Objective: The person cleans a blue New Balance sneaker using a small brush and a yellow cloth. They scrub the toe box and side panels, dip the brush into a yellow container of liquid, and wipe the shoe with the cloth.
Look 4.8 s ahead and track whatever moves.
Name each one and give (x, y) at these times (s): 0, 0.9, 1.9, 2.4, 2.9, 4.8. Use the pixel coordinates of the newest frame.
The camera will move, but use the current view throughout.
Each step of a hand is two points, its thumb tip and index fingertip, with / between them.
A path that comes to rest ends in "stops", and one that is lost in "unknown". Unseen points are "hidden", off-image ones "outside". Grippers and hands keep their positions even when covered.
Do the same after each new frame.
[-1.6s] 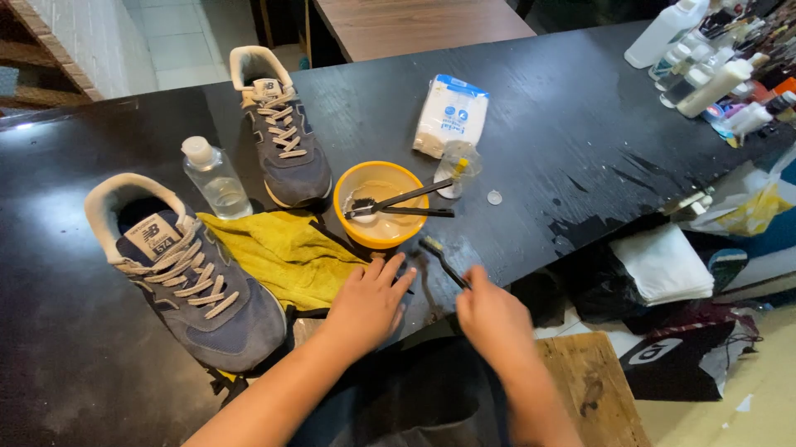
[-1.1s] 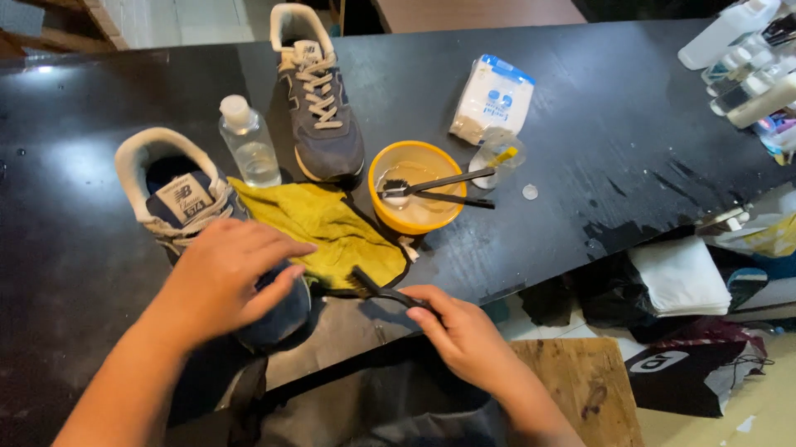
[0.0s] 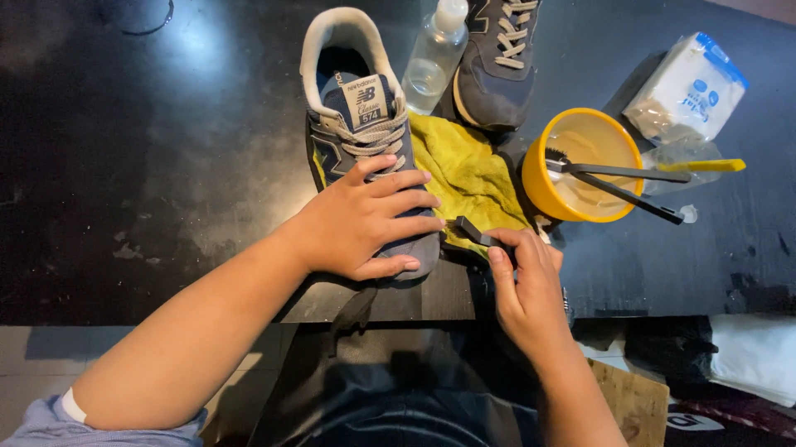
blue New Balance sneaker: (369, 155) (373, 168) (381, 175) (378, 170) (376, 171) (376, 179)
black brush with brass bristles: (500, 248) (480, 259) (512, 255) (483, 272) (478, 273) (500, 263)
left hand: (417, 263)/(439, 227) (402, 125)/(389, 90) (400, 123)/(398, 93) (437, 195)/(426, 190) (437, 193)/(426, 190) (363, 87)/(327, 119)
right hand: (496, 252)/(488, 238) (446, 268)/(452, 260) (492, 253)/(496, 253) (447, 276)/(461, 267) (435, 275)/(453, 269) (469, 263)/(486, 254)

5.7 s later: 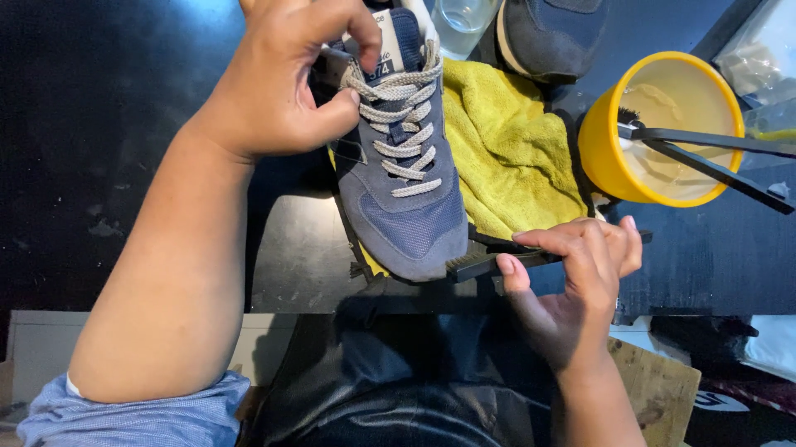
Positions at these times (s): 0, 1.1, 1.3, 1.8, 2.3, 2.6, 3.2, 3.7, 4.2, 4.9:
black brush with brass bristles: (541, 256) (560, 248) (517, 263) (549, 245) (571, 227) (555, 233) (554, 244) (519, 259) (528, 252) (556, 251)
left hand: (343, 97)/(360, 67) (449, 168)/(462, 149) (460, 192)/(465, 174) (469, 194)/(463, 177) stops
right hand: (504, 255)/(521, 243) (514, 248)/(535, 234) (469, 264)/(493, 243) (503, 244)/(527, 228) (528, 226)/(550, 211) (508, 235)/(530, 215) (502, 240)/(526, 221) (483, 252)/(508, 235) (487, 250)/(510, 233) (505, 249)/(531, 233)

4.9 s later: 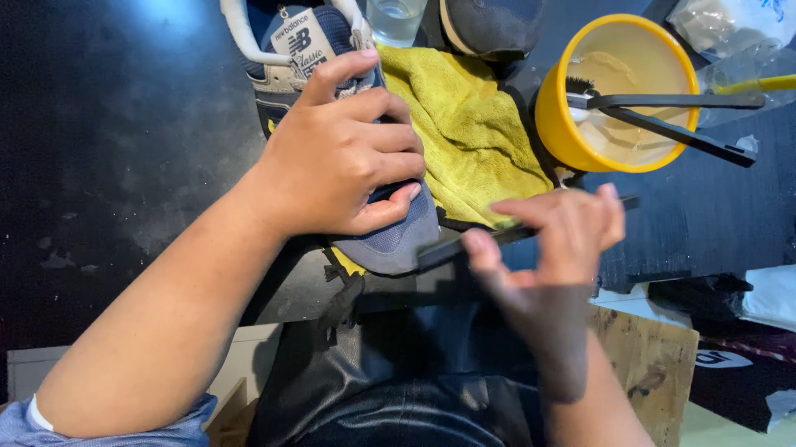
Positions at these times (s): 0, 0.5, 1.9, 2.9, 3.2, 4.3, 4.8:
blue New Balance sneaker: (346, 134) (349, 134) (346, 129) (341, 127) (346, 127) (322, 109) (298, 83)
black brush with brass bristles: (516, 232) (495, 252) (539, 211) (511, 176) (506, 173) (515, 177) (529, 179)
left hand: (419, 179)/(414, 167) (422, 179)/(415, 167) (427, 267)/(425, 181) (397, 286)/(442, 221) (429, 277)/(443, 217) (335, 217)/(432, 128) (367, 205)/(411, 51)
right hand: (465, 236)/(491, 216) (453, 249)/(479, 229) (514, 207)/(532, 197) (500, 184)/(503, 158) (498, 185)/(497, 161) (509, 187)/(505, 162) (521, 187)/(523, 157)

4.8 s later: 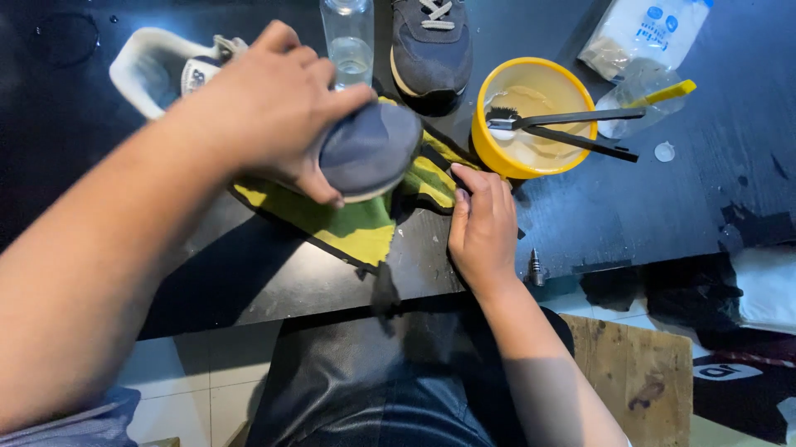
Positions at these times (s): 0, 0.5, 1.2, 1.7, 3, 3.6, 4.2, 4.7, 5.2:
blue New Balance sneaker: (274, 124) (253, 170) (316, 294) (316, 299) (265, 319) (244, 306) stops
black brush with brass bristles: (465, 186) (479, 187) (460, 232) (441, 233) (451, 249) (458, 195) hidden hidden hidden
left hand: (334, 216)/(361, 96) (358, 184)/(327, 91) (387, 261)/(400, 187) (388, 212)/(428, 169) (384, 182)/(404, 215) (374, 154)/(396, 202) stops
right hand: (461, 194)/(457, 169) (484, 218)/(493, 185) (459, 238)/(464, 215) (440, 246)/(445, 228) (409, 264)/(403, 258) (416, 217)/(409, 216) (383, 287)/(367, 233) (380, 295)/(357, 247) (384, 275)/(366, 233)

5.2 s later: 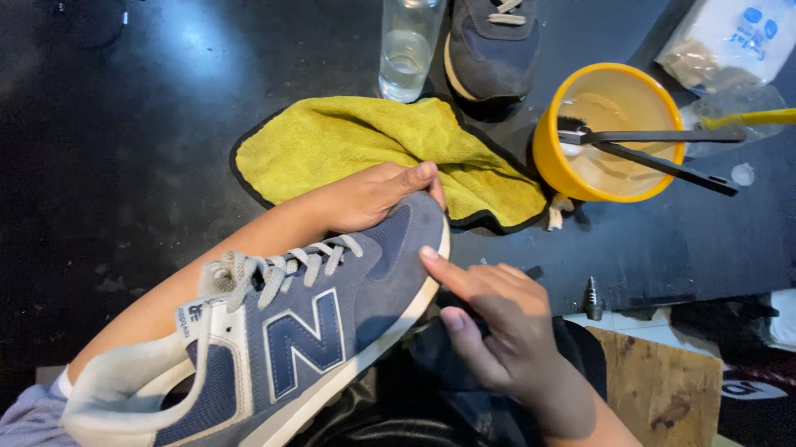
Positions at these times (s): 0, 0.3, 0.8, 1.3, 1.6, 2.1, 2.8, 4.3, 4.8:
blue New Balance sneaker: (281, 333) (265, 322) (328, 320) (390, 285) (362, 275) (378, 284) (386, 274) (381, 305) (362, 301)
black brush with brass bristles: hidden (492, 299) (577, 284) (665, 212) (671, 204) (683, 208) (704, 215) stops
black cleaning brush: (652, 137) (652, 137) (652, 137) (652, 137) (652, 137) (652, 137) (649, 117) (694, 201) (696, 209)
left hand: (431, 165)/(441, 215) (421, 158)/(433, 206) (492, 155)/(497, 207) (544, 139)/(539, 197) (505, 116)/(511, 178) (508, 125)/(515, 179) (505, 131)/(510, 189) (518, 125)/(519, 181) (501, 119)/(500, 187)
right hand: (444, 318)/(424, 265) (501, 338)/(476, 281) (580, 295)/(583, 274) (640, 187)/(652, 181) (646, 189)/(671, 166) (702, 202)/(702, 195) (664, 161)/(649, 121) (676, 207)/(674, 188) (675, 207)/(675, 187)

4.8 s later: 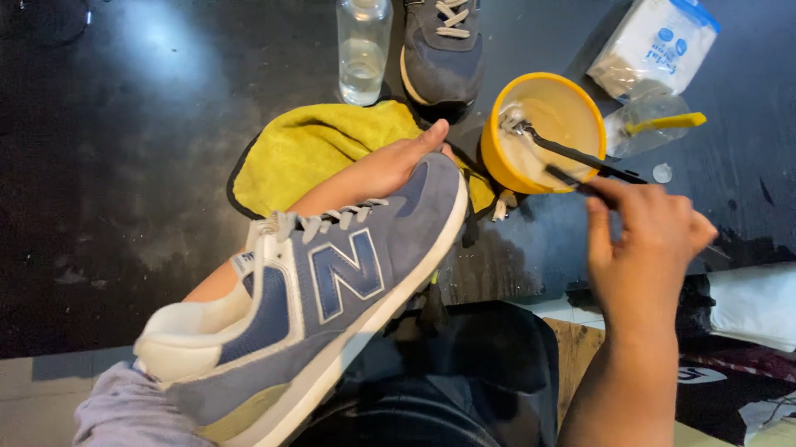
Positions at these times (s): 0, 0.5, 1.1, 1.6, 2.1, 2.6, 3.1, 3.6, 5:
blue New Balance sneaker: (323, 288) (305, 304) (299, 299) (303, 300) (304, 301) (308, 306) (309, 302) (305, 294) (317, 298)
black cleaning brush: (609, 201) (605, 198) (580, 199) (503, 246) (540, 214) (494, 258) (565, 194) (494, 244) (506, 227)
left hand: (445, 122)/(450, 183) (444, 151)/(458, 204) (450, 174)/(453, 215) (450, 175)/(454, 213) (451, 175)/(454, 214) (450, 176)/(453, 213) (450, 175)/(455, 211) (441, 158)/(448, 199) (442, 160)/(451, 196)
right hand: (593, 199)/(593, 182) (590, 201)/(583, 191) (517, 229)/(515, 232) (474, 263)/(468, 264) (514, 224)/(499, 239) (476, 270)/(467, 277) (516, 215)/(511, 228) (460, 264)/(461, 272) (475, 239)/(470, 248)

